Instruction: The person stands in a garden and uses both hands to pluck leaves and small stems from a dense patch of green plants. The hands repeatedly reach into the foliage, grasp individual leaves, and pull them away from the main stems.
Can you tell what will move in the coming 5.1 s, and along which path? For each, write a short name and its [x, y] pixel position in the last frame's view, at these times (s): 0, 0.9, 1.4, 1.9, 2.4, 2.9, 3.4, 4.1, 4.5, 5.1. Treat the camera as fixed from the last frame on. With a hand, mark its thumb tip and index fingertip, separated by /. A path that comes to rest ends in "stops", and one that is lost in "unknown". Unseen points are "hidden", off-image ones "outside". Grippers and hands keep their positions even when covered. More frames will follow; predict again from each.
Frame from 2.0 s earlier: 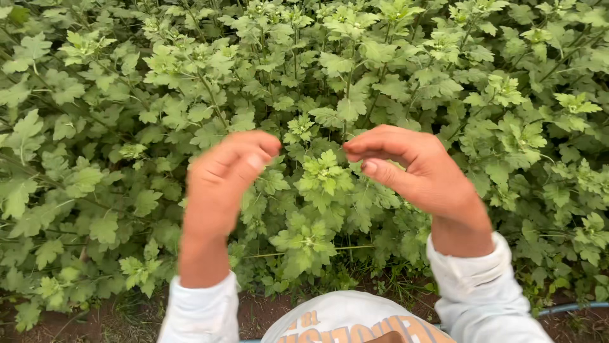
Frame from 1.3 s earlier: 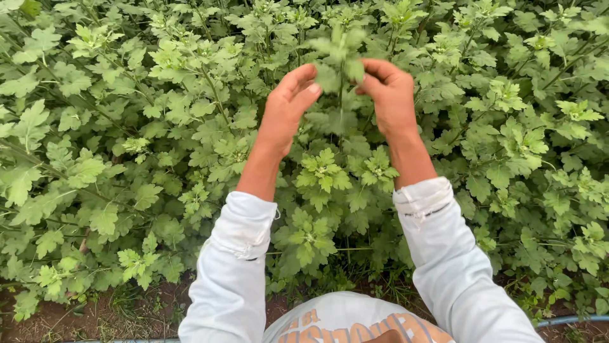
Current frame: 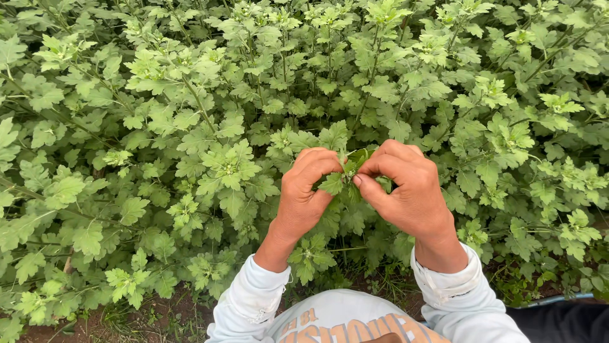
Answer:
leafy stem with buds: [346, 173] [331, 171] [326, 162] [321, 153] [316, 115] [328, 105] [334, 105] [336, 114] [341, 118] [346, 24]
left hand: [342, 174]/[342, 171] [331, 169]/[329, 158] [326, 166]/[323, 153] [329, 157]/[323, 143] [316, 130]/[316, 118] [323, 117]/[320, 110] [323, 119]/[326, 115] [330, 120]/[327, 129] [332, 116]/[331, 122] [212, 120]/[221, 117]
right hand: [358, 173]/[361, 180] [392, 173]/[376, 176] [340, 161]/[338, 159] [336, 144]/[331, 147] [332, 133]/[324, 122] [337, 128]/[335, 115] [331, 116]/[337, 104] [330, 118]/[336, 102] [329, 122]/[339, 97] [393, 115]/[386, 84]

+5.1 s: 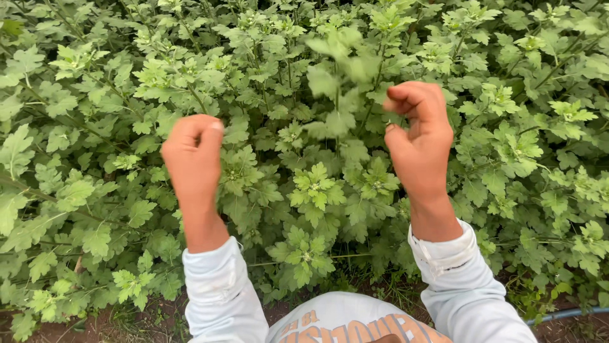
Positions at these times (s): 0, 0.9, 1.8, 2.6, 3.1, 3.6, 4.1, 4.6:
leafy stem with small bud cluster: hidden hidden [252, 27] [299, 97] [305, 103] [304, 112] [302, 107] [300, 105]
left hand: [216, 128]/[224, 125] [226, 93]/[211, 83] [266, 49]/[238, 37] [296, 105]/[300, 101] [298, 108]/[298, 110] [300, 118]/[301, 118] [299, 113]/[294, 116] [296, 112]/[288, 114]
right hand: [394, 125]/[387, 94] [314, 127]/[307, 119] [323, 138]/[316, 134] [303, 89]/[311, 102] [311, 109]/[313, 111] [313, 113]/[313, 117] [309, 110]/[308, 115] [317, 106]/[310, 109]

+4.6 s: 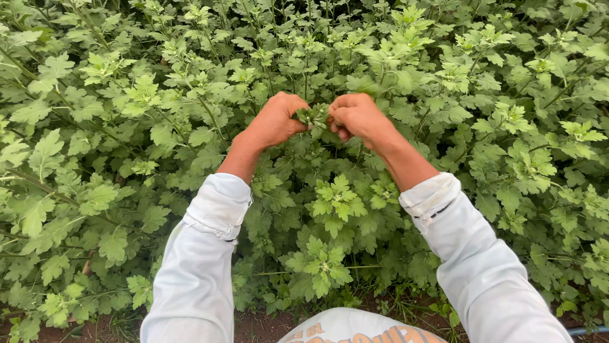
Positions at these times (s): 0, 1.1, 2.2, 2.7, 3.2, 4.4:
leafy stem with small bud cluster: [317, 116] [300, 108] [303, 113] [302, 118] [303, 123] [294, 55]
left hand: [317, 124]/[309, 126] [270, 96]/[270, 77] [283, 114]/[286, 113] [286, 114]/[284, 112] [283, 122]/[279, 112] [307, 164]/[310, 148]
right hand: [338, 119]/[331, 121] [293, 116]/[297, 118] [302, 132]/[302, 126] [297, 129]/[305, 124] [304, 148]/[302, 142] [428, 131]/[423, 128]

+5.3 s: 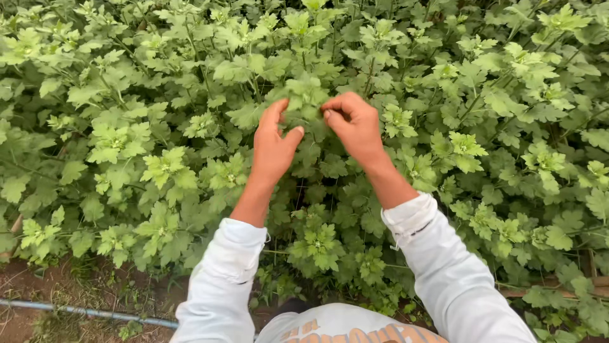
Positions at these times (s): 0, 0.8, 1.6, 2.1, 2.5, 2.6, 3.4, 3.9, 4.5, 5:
leafy stem with buds: [304, 93] [329, 160] [315, 156] [314, 160] [303, 161] [303, 161] [314, 126] [316, 124] [286, 107] [304, 71]
leafy stem with buds: [381, 34] [381, 34] [381, 34] [381, 34] [381, 34] [381, 34] [381, 34] [381, 34] [381, 34] [350, 83]
left hand: [301, 129]/[286, 102] [321, 165]/[327, 156] [314, 169]/[317, 162] [309, 170]/[315, 161] [297, 166]/[304, 154] [297, 165]/[303, 153] [308, 135]/[319, 137] [307, 133]/[311, 126] [272, 126]/[270, 142] [346, 117]/[336, 96]
right hand: [326, 113]/[321, 108] [341, 166]/[339, 165] [329, 161]/[330, 165] [329, 161]/[326, 167] [344, 166]/[334, 170] [342, 163]/[331, 163] [320, 136]/[319, 140] [316, 128]/[319, 128] [366, 66]/[361, 46] [355, 114]/[352, 107]

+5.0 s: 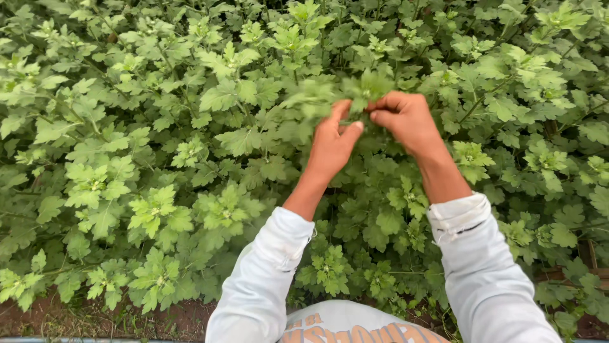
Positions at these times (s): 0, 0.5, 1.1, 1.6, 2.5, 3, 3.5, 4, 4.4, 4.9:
leafy stem with buds: [366, 90] [378, 119] [371, 126] [370, 130] [370, 132] [359, 122] [352, 97] [357, 94] [358, 97] [367, 97]
left hand: [360, 127]/[350, 103] [368, 130]/[373, 115] [368, 135]/[370, 128] [369, 137]/[371, 130] [359, 139]/[364, 135] [342, 124]/[345, 132] [341, 113]/[343, 103] [344, 109]/[348, 98] [349, 111]/[352, 100] [348, 109]/[347, 97]
right hand: [369, 123]/[368, 115] [395, 139]/[391, 133] [387, 129]/[378, 120] [387, 133]/[375, 115] [387, 134]/[385, 104] [363, 187]/[352, 180] [363, 117]/[366, 104] [356, 106]/[359, 107] [361, 106]/[358, 106] [374, 119]/[378, 126]

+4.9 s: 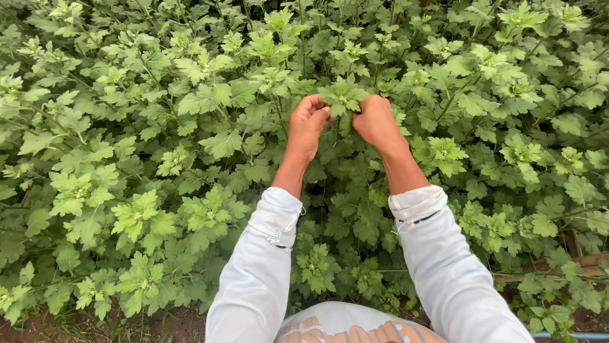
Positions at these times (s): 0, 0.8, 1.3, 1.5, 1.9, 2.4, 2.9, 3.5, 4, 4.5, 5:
leafy stem with buds: [275, 81] [227, 84] [230, 96] stops
leafy stem with buds: [343, 97] [335, 43] stops
leafy stem with bright green tip: [267, 47] [267, 47] [275, 62] [287, 96] [287, 113] [283, 124] [282, 126] [274, 124] [270, 125] [224, 43] [224, 43]
tall leafy stem: [281, 22] [281, 22] [281, 22] [281, 22] [281, 22] [281, 22] [281, 22] [281, 22] [281, 22] [275, 24] [283, 46]
left hand: [328, 110]/[326, 99] [271, 99]/[258, 88] [279, 78]/[278, 62] [281, 101]/[288, 91] [285, 119]/[288, 113] [286, 135]/[284, 134] [291, 143]/[289, 137] [288, 142]/[288, 138] [281, 136]/[281, 132] [266, 96]/[233, 76] [290, 96]/[279, 77]
right hand: [354, 120]/[358, 126] [352, 98]/[339, 82] [289, 74]/[285, 55] [303, 107]/[295, 94] [312, 113]/[305, 104] [301, 135]/[301, 134] [301, 137]/[301, 137] [297, 138]/[302, 140] [308, 130]/[300, 134] [284, 55]/[274, 17] [297, 72]/[286, 60]

